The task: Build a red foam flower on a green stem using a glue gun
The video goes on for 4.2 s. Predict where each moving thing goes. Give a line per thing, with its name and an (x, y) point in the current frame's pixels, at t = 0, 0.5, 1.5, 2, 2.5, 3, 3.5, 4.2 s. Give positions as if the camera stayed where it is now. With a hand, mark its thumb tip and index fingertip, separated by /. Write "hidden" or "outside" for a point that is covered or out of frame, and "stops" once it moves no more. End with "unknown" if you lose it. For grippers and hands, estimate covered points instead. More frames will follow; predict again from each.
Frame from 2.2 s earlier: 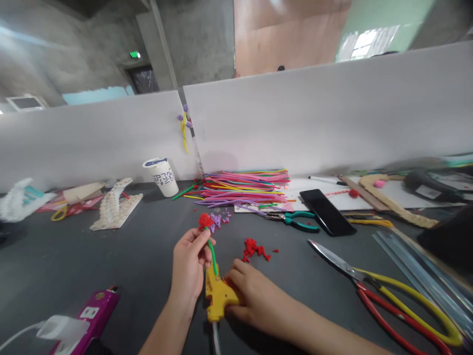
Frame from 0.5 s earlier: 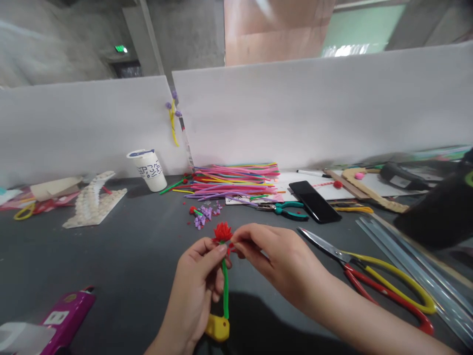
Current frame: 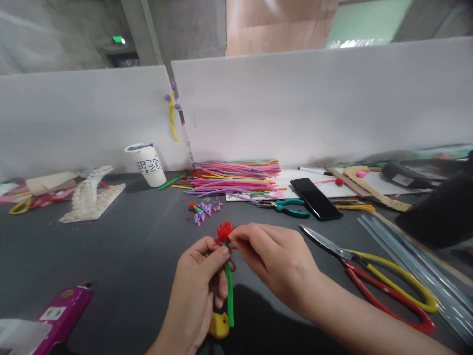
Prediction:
red foam flower on green stem: (225, 235) (225, 235) (219, 254) (218, 255) (221, 250) stops
small red foam petal: (229, 240) (231, 240) (235, 254) (234, 254) (237, 249) (238, 250) (236, 249) (235, 244)
left hand: (232, 245)/(224, 260) (233, 244)/(223, 258) (214, 261)/(224, 257) (210, 261)/(218, 257) (208, 259)/(221, 259) (207, 262)/(219, 257) (206, 258)/(217, 255) (210, 255)/(222, 257)
right hand: (237, 239)/(233, 249) (239, 242)/(236, 252) (230, 260)/(234, 264) (229, 261)/(232, 265) (234, 252)/(236, 260) (236, 250)/(238, 259) (234, 252)/(236, 258) (235, 247)/(238, 257)

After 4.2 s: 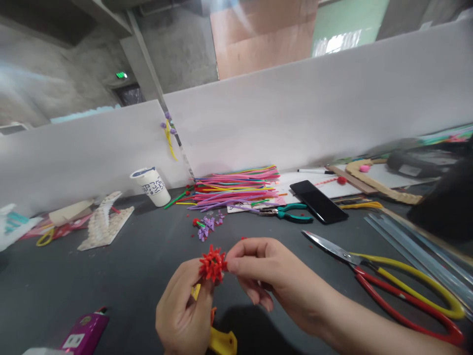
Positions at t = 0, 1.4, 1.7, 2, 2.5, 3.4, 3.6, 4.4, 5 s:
red foam flower on green stem: (214, 266) (197, 235) (185, 234) (157, 231) (176, 237) (182, 238) stops
yellow hot glue gun: (216, 338) (201, 329) (188, 319) (206, 302) (219, 277) (215, 280) (213, 280) (209, 281) (204, 282)
left hand: (207, 274)/(218, 276) (205, 243)/(205, 253) (193, 242)/(193, 247) (166, 237)/(166, 244) (182, 242)/(184, 256) (187, 244)/(187, 255) stops
right hand: (224, 267)/(228, 275) (210, 348)/(213, 315) (202, 330)/(201, 320) (230, 304)/(219, 301) (221, 281)/(237, 292) (221, 279)/(243, 293) (221, 279)/(240, 292) (222, 278)/(242, 292) (224, 275)/(241, 292)

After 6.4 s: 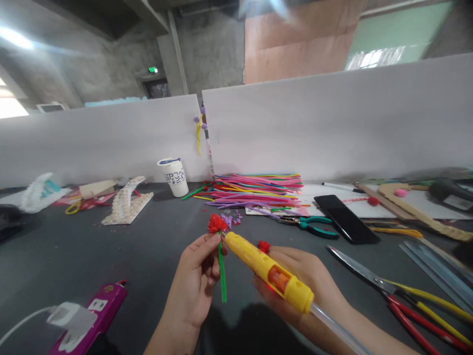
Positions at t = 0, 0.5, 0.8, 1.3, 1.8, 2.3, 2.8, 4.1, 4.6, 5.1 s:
red foam flower on green stem: (217, 227) (217, 227) (207, 222) (213, 223) (223, 226) (236, 234) (242, 239) (237, 236) (241, 239) (245, 241)
yellow hot glue gun: (268, 270) (267, 270) (278, 271) (222, 302) (246, 312) stops
small red foam petal: hidden hidden hidden hidden hidden (251, 247) (249, 252) (255, 245) (256, 247) (259, 258)
left hand: (223, 234)/(220, 248) (224, 234)/(221, 247) (215, 229)/(211, 239) (220, 229)/(217, 241) (230, 233)/(230, 248) (241, 241)/(241, 244) (253, 249)/(248, 247) (244, 245)/(239, 246) (249, 246)/(246, 242) (252, 249)/(252, 250)
right hand: (256, 274)/(275, 291) (257, 275)/(277, 294) (260, 272)/(274, 290) (236, 317)/(227, 303) (256, 262)/(254, 271) (252, 244)/(251, 251) (254, 253)/(247, 257) (254, 243)/(256, 252) (260, 247)/(264, 253) (269, 250)/(273, 265)

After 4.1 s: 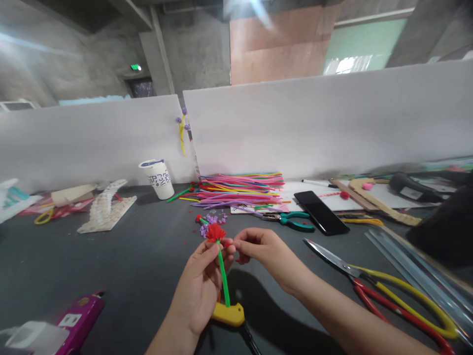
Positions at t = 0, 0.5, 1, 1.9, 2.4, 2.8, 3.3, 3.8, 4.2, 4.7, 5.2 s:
red foam flower on green stem: (216, 236) (219, 239) (223, 240) (227, 245) (228, 247) (222, 248) (218, 271) (220, 269) (221, 267) (222, 264) (222, 258)
small red foam petal: (234, 244) (234, 245) (234, 256) (235, 252) (235, 250) (234, 258) (233, 270) (235, 266) (235, 264) (236, 261) (234, 256)
left hand: (223, 244)/(218, 245) (226, 245)/(224, 241) (230, 248)/(230, 248) (234, 254)/(230, 257) (235, 256)/(230, 260) (226, 256)/(223, 253) (217, 279)/(220, 264) (213, 275)/(220, 269) (216, 274)/(220, 268) (220, 272)/(225, 266) (225, 264)/(225, 254)
right hand: (232, 241)/(235, 250) (238, 244)/(242, 251) (244, 247)/(247, 261) (239, 250)/(240, 263) (240, 252)/(238, 261) (245, 253)/(239, 257) (234, 275)/(232, 275) (230, 265)/(236, 272) (232, 262)/(236, 270) (231, 261)/(235, 268) (232, 257)/(235, 267)

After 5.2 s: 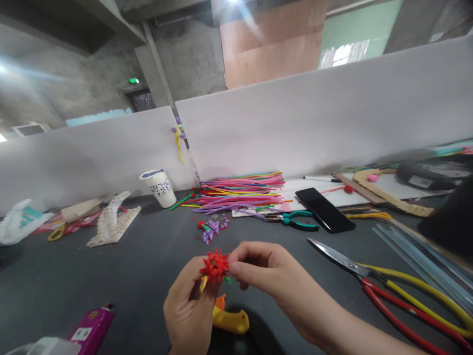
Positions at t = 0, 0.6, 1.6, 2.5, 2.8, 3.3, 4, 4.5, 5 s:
red foam flower on green stem: (217, 267) (217, 268) (218, 267) (215, 265) (217, 263) (218, 247) (231, 240) (224, 248) (212, 251)
left hand: (221, 273)/(221, 262) (217, 276)/(221, 269) (218, 275)/(222, 270) (221, 272)/(216, 263) (223, 268)/(216, 262) (226, 255)/(225, 264) (225, 255)/(222, 276) (232, 264)/(229, 259) (222, 259)/(221, 258)
right hand: (225, 267)/(229, 276) (226, 266)/(230, 275) (227, 266)/(229, 275) (226, 263)/(228, 272) (228, 261)/(231, 270) (221, 267)/(227, 278) (240, 258)/(248, 268) (236, 267)/(244, 282) (237, 250)/(238, 258)

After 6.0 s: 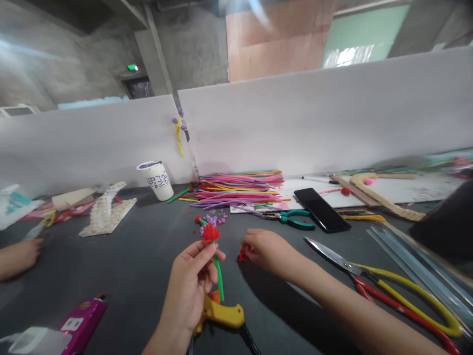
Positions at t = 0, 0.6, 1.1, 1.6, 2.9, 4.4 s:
red foam flower on green stem: (211, 237) (212, 236) (217, 240) (224, 246) (224, 246) (216, 250)
small red foam petal: hidden (236, 240) (233, 251) (231, 250) (230, 249) hidden
left hand: (218, 243)/(217, 251) (219, 244)/(219, 251) (224, 249)/(224, 256) (231, 255)/(230, 252) (231, 257)/(229, 265) (222, 255)/(219, 253)
right hand: (250, 249)/(247, 254) (240, 243)/(232, 245) (236, 245)/(234, 250) (233, 250)/(234, 261) (235, 246)/(232, 254) (239, 248)/(237, 258)

